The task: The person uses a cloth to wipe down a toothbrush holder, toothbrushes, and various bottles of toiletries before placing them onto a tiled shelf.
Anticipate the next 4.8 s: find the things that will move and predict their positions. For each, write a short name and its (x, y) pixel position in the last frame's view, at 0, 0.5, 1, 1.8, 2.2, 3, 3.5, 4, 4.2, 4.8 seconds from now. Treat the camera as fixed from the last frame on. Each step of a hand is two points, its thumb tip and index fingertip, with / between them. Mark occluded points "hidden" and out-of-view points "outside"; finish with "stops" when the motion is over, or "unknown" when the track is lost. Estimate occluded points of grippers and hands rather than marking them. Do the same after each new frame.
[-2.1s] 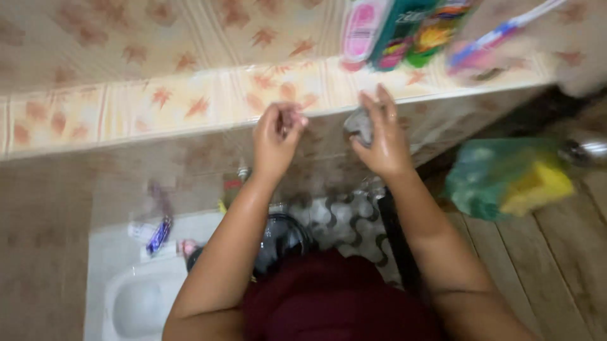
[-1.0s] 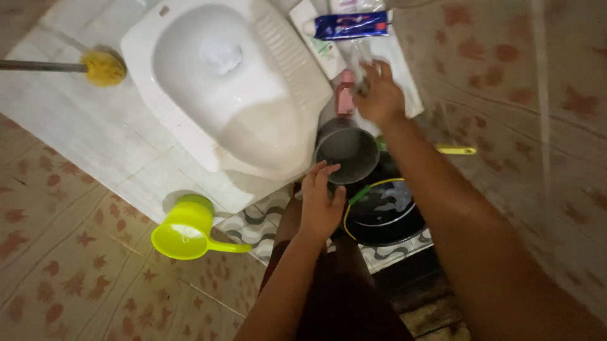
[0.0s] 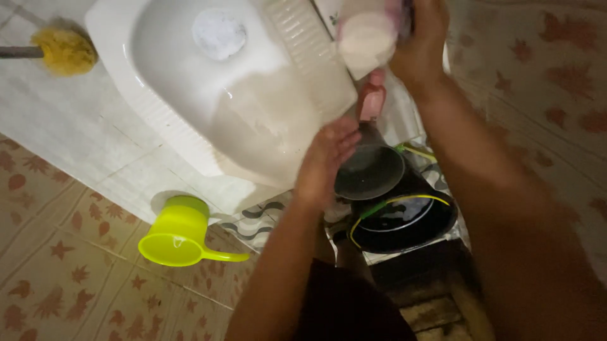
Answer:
grey cloth: (367, 138) (353, 161) (388, 169) hidden hidden outside outside outside outside outside
Biore bottle with purple cap: (349, 80) (313, 141) (322, 163) outside outside outside outside outside outside outside
left hand: (331, 137)/(344, 124) (317, 147)/(317, 118) (307, 208)/(340, 153) outside outside unknown

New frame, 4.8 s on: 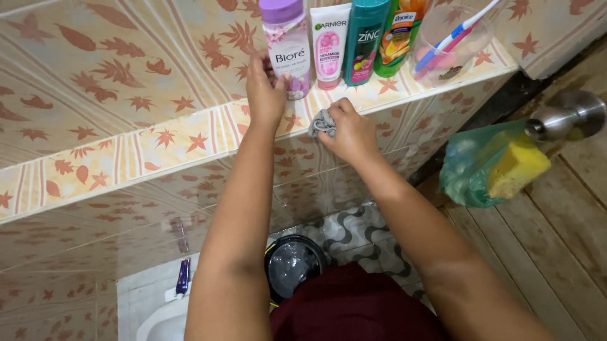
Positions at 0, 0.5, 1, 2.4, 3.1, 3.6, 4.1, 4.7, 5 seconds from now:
grey cloth: (322, 124) (322, 122) (330, 113) (284, 249) (216, 323) (185, 281) (222, 336) (224, 315) outside
blue toothpaste tube: (183, 278) (183, 278) (183, 278) (183, 278) (183, 278) (206, 249) (245, 308) outside (214, 307)
left hand: (286, 76)/(271, 55) (294, 88)/(281, 73) (293, 89)/(280, 74) (280, 266)/(261, 255) outside/(216, 339) outside outside/(201, 333) outside outside/(190, 331)
right hand: (321, 133)/(329, 113) (321, 131)/(329, 109) (328, 125)/(336, 84) (303, 241)/(300, 233) (217, 326)/(212, 304) (190, 285)/(175, 274) (220, 333)/(211, 321) (222, 309)/(216, 303) outside

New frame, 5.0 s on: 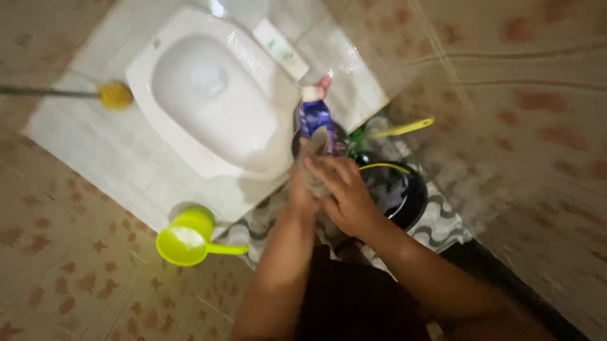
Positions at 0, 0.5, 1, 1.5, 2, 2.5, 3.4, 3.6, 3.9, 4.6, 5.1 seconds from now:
grey cloth: (314, 163) outside outside outside outside outside outside outside outside outside outside
blue toothpaste tube: (316, 123) (513, 121) outside outside outside outside outside hidden outside outside outside
left hand: (302, 144)/(326, 139) (503, 166)/(537, 158) outside outside outside outside outside unknown
right hand: (328, 187)/(318, 154) (577, 243)/outside outside outside outside outside outside outside outside outside outside

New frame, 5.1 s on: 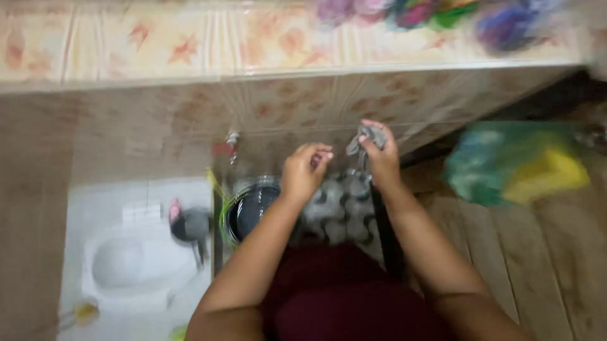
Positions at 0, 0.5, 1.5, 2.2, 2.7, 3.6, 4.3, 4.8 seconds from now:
grey cloth: (367, 140) (239, 239) (176, 239) hidden hidden (89, 312) (101, 267) (94, 256)
small pink bottle: (175, 209) (175, 209) (225, 219) (207, 268) (205, 297) hidden (141, 245) (117, 257)
white Zinc shampoo bottle: (142, 212) (142, 212) (142, 212) (174, 225) (177, 260) stops
left hand: (328, 155)/(326, 138) (218, 277)/(184, 267) (174, 296)/(156, 291) (162, 293)/(147, 288) (145, 324)/(149, 309) (105, 316)/(118, 288) (81, 305)/(96, 276) (42, 316)/(55, 289)
right hand: (363, 140)/(366, 125) (239, 243)/(234, 223) (175, 241)/(172, 227) (164, 242)/(163, 228) (187, 281)/(176, 279) (85, 325)/(79, 300) (77, 281)/(85, 263) (86, 250)/(93, 260)

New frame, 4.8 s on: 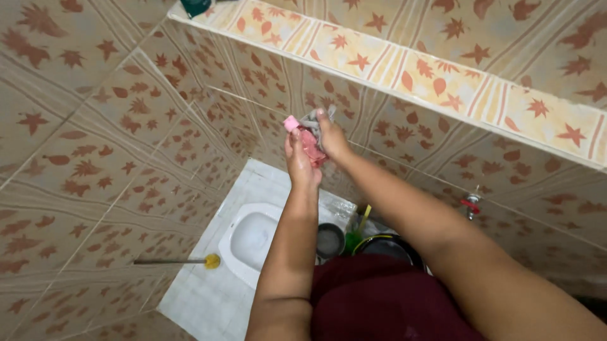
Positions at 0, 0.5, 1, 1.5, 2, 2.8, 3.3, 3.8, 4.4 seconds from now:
grey cloth: (316, 122) (372, 123) (557, 184) outside outside (505, 226) (329, 279) (304, 236) hidden
small pink bottle: (306, 142) (344, 128) (553, 100) outside outside outside stops
white Zinc shampoo bottle: (294, 195) (294, 195) (294, 195) (294, 195) (294, 195) (294, 195) (294, 195) (294, 195) (321, 255)
left hand: (290, 131)/(298, 124) (328, 120)/(338, 115) (535, 93)/(530, 68) outside outside (390, 223)/(390, 211) (309, 295)/(304, 284) (277, 289)/(273, 281) (286, 259)/(284, 241)
right hand: (319, 113)/(310, 127) (363, 127)/(374, 110) (538, 196)/(559, 170) outside outside (498, 234)/(513, 215) (329, 287)/(330, 270) (300, 241)/(299, 229) (304, 247)/(301, 245)

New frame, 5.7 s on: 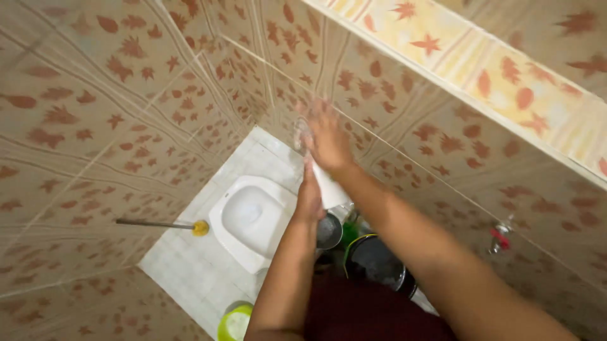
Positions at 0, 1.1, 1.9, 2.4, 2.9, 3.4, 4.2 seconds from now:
grey cloth: (303, 133) (322, 101) (331, 91) (375, 111) (567, 229) outside outside
white Zinc shampoo bottle: (327, 180) (315, 102) (327, 99) (354, 104) outside outside outside
left hand: (302, 158)/(322, 151) (310, 103)/(310, 90) (316, 100)/(328, 95) (354, 105)/(357, 104) outside outside outside
right hand: (305, 143)/(304, 112) (321, 113)/(327, 77) (331, 106)/(333, 76) (375, 127)/(388, 98) (566, 228)/(583, 212) outside outside

